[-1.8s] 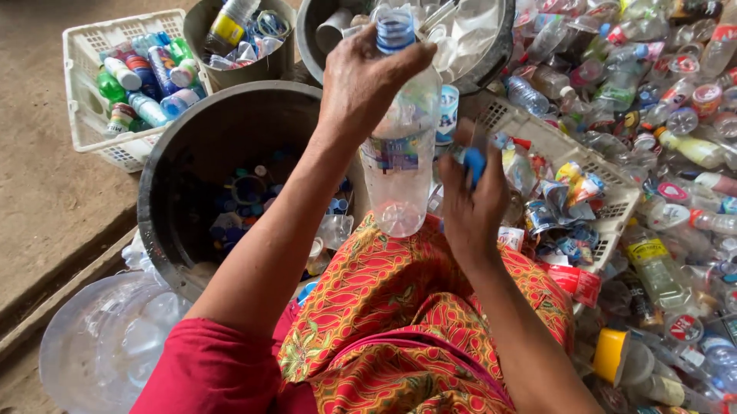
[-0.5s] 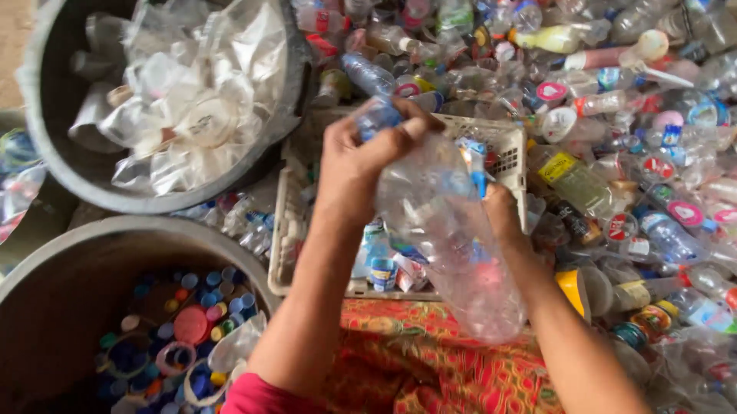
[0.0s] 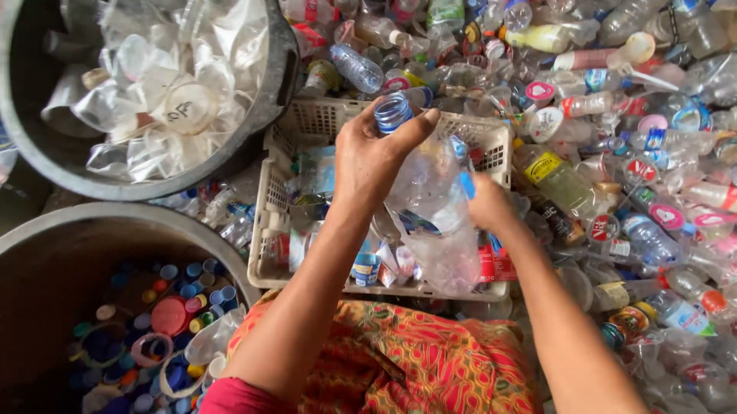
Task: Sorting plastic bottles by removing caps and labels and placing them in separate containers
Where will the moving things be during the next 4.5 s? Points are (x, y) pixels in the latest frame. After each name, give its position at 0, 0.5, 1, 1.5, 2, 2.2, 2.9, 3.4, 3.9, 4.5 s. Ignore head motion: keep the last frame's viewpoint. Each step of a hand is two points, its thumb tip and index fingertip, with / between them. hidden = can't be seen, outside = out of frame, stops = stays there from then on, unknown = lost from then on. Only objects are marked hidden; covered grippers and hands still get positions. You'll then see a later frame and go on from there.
blue utility knife: (468, 186) (438, 207) (464, 195) (697, 391) outside outside (566, 241) (613, 247) (508, 285) (318, 325)
large clear plastic bottle: (428, 201) (398, 227) (333, 157) (635, 286) outside outside hidden hidden hidden hidden
long blue and white bottle label: (432, 213) (398, 201) (394, 164) stops
small bluish water bottle: (651, 241) (651, 241) (651, 241) (651, 241) (651, 241) (651, 241) (651, 241) (611, 218) (423, 272) outside
light blue bottle cap: (623, 214) (623, 214) (623, 214) hidden hidden hidden hidden hidden (456, 202) (351, 263)
small blue and white bottle label: (639, 229) (639, 229) (639, 229) (639, 229) (639, 229) (639, 229) (639, 229) (628, 190) (434, 255) hidden
left hand: (436, 119)/(421, 118) (392, 128)/(371, 141) (264, 68)/(263, 88) (530, 199)/(543, 193) outside outside (368, 218)/(378, 221) (392, 218)/(401, 222) (443, 240)/(435, 216) (291, 404)/(284, 328)
right hand: (462, 197)/(466, 190) (403, 209)/(417, 192) (442, 206)/(437, 193) outside/(698, 364) outside outside (566, 246)/(570, 242) (589, 246)/(610, 261) (470, 277)/(474, 275) (277, 344)/(321, 334)

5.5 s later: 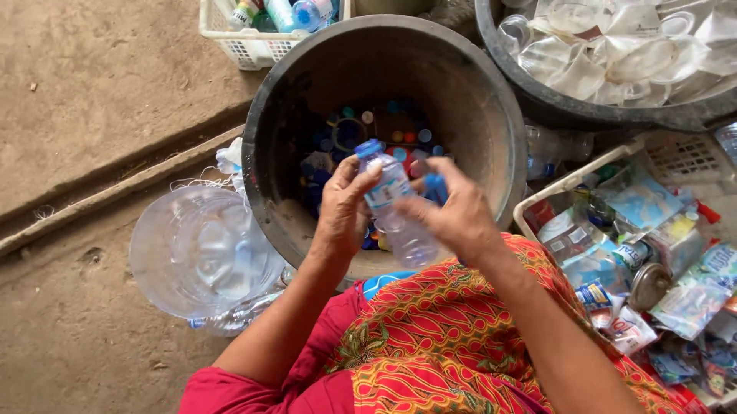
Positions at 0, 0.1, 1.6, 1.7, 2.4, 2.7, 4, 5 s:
blue utility knife: (435, 187) (431, 200) (453, 250) (464, 231) (702, 406) hidden outside outside
small bluish water bottle: (397, 207) (398, 204) (392, 221) (405, 232) (585, 209) (629, 254) outside hidden
small blue and white bottle label: (388, 189) (396, 199) (384, 208) (401, 220) (724, 343) (667, 304) (680, 350) (680, 350)
left hand: (379, 171)/(372, 154) (382, 166)/(385, 152) (388, 160)/(389, 167) (401, 168)/(405, 175) (609, 159)/(598, 166) (680, 211)/(648, 211) outside outside
right hand: (399, 198)/(418, 168) (386, 228)/(410, 178) (434, 242)/(439, 237) (420, 231)/(437, 213) (700, 372)/(722, 384) (682, 338)/(693, 303) outside outside

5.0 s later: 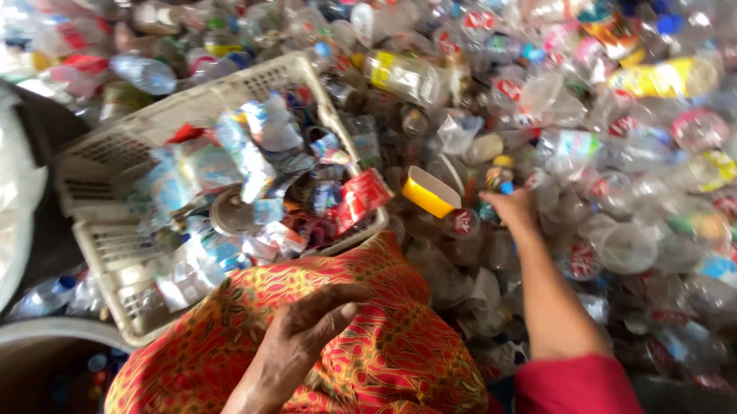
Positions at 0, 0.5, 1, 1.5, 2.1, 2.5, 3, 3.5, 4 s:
blue utility knife: (504, 190) (318, 263) (126, 363) outside outside outside outside outside (142, 320)
small coffee drink bottle: (495, 190) (169, 383) outside outside outside outside outside outside hidden
yellow bottle cap: (502, 163) (84, 410) outside outside outside outside hidden hidden hidden
brown and teal sleeve label: (493, 195) (184, 375) outside outside outside outside outside outside outside
left hand: (350, 311)/(363, 296) (278, 318)/(248, 278) outside/(96, 409) outside outside outside outside outside unknown
right hand: (484, 191)/(499, 197) (268, 261)/(285, 268) (102, 409)/(114, 367) outside outside outside outside outside (165, 331)/(158, 313)

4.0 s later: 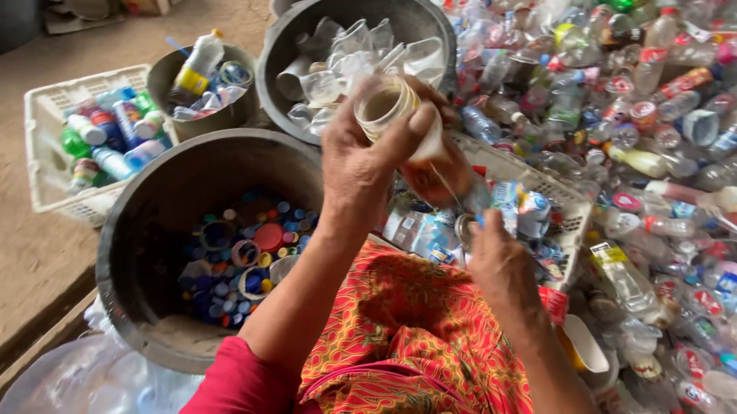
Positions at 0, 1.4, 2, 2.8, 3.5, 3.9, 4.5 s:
blue utility knife: (479, 216) (610, 249) (515, 197) outside outside outside (570, 351)
small coffee drink bottle: (424, 149) (496, 222) (466, 205) outside outside outside hidden
brown and teal sleeve label: (435, 167) (572, 207) (483, 194) (487, 210) stops
left hand: (429, 125)/(420, 89) (491, 166)/(489, 179) (454, 170)/(445, 183) outside outside outside (560, 306)/(561, 308)
right hand: (480, 232)/(490, 223) (604, 223)/(611, 220) (502, 191)/(500, 201) outside outside outside (549, 340)/(574, 343)

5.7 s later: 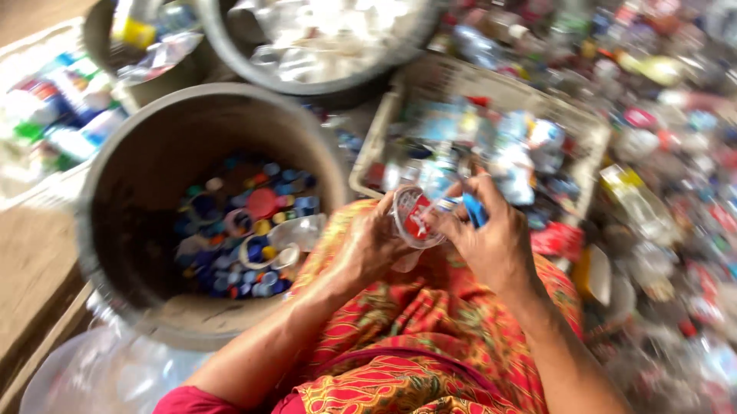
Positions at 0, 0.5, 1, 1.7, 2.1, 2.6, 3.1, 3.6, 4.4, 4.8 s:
blue utility knife: (472, 209) (346, 227) (322, 159) (380, 212) (420, 230) (374, 199) (390, 245) (393, 240) (409, 206) (416, 239)
clear plastic cup: (415, 224) (316, 232) (290, 235) (336, 203) (334, 199) (337, 186) (329, 186) (342, 194) (384, 225) (388, 235)
red and white cup lid film: (418, 217) (319, 229) (285, 225) (335, 199) (333, 195) (336, 184) (340, 186) (343, 188) (384, 222) (386, 234)
thin clear straw: hidden (317, 224) (273, 140) hidden hidden hidden hidden hidden hidden hidden
left hand: (427, 247)/(409, 189) (345, 246)/(324, 204) (300, 231)/(291, 219) (319, 239)/(317, 186) (329, 173)/(342, 168) (335, 168)/(341, 167) (332, 170)/(334, 171) (361, 220)/(337, 171) (394, 258)/(371, 177) (399, 260)/(383, 199)
right hand: (429, 217)/(448, 203) (310, 228)/(308, 212) (286, 140)/(296, 128) (348, 223)/(363, 221) (414, 185)/(401, 180) (374, 200)/(357, 169) (365, 221)/(350, 184) (379, 208)/(375, 201) (375, 217)/(382, 208) (381, 239)/(380, 232)

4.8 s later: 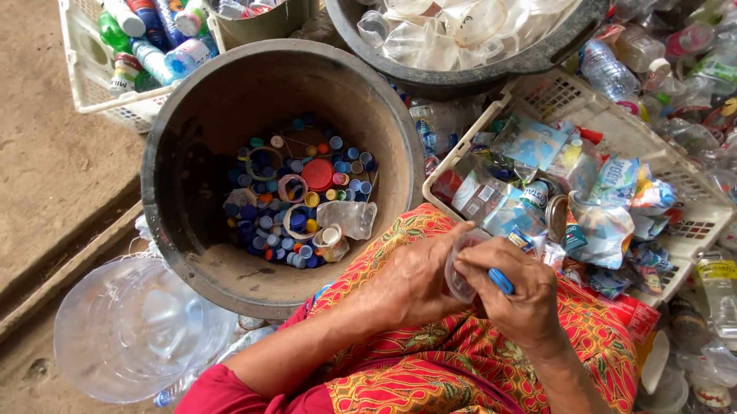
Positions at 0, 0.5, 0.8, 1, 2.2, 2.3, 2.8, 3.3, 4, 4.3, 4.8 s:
blue utility knife: (499, 279) (456, 304) (515, 280) (538, 273) (608, 232) (599, 222) (520, 223) (564, 154) (584, 321) (611, 350) (647, 357)
clear plastic cup: (468, 265) (438, 272) (441, 268) (465, 262) (492, 216) (496, 214) (490, 152) hidden hidden hidden hidden
red and white cup lid film: (469, 265) (438, 257) (465, 279) (485, 263) (598, 197) (582, 198) (458, 189) stops
yellow plastic tub: (652, 361) (652, 361) (652, 361) (652, 361) (652, 361) (652, 361) hidden hidden (599, 297) (634, 326) (701, 400)
left hand: (472, 295)/(475, 226) (437, 293)/(442, 260) (446, 294)/(445, 214) (467, 279)/(466, 266) (477, 242)/(488, 233) (477, 241)/(492, 229) (484, 187)/(491, 144) (434, 129)/(430, 108) (517, 258)/(530, 250) (511, 254)/(516, 244) (497, 236)/(497, 230)
right hand: (458, 265)/(460, 259) (439, 295)/(426, 282) (477, 270)/(476, 268) (503, 261)/(501, 258) (607, 195)/(623, 203) (584, 192)/(598, 198) (508, 184)/(513, 191) (564, 114)/(545, 105) (578, 307)/(587, 308) (610, 352)/(617, 348) (640, 346)/(657, 359)

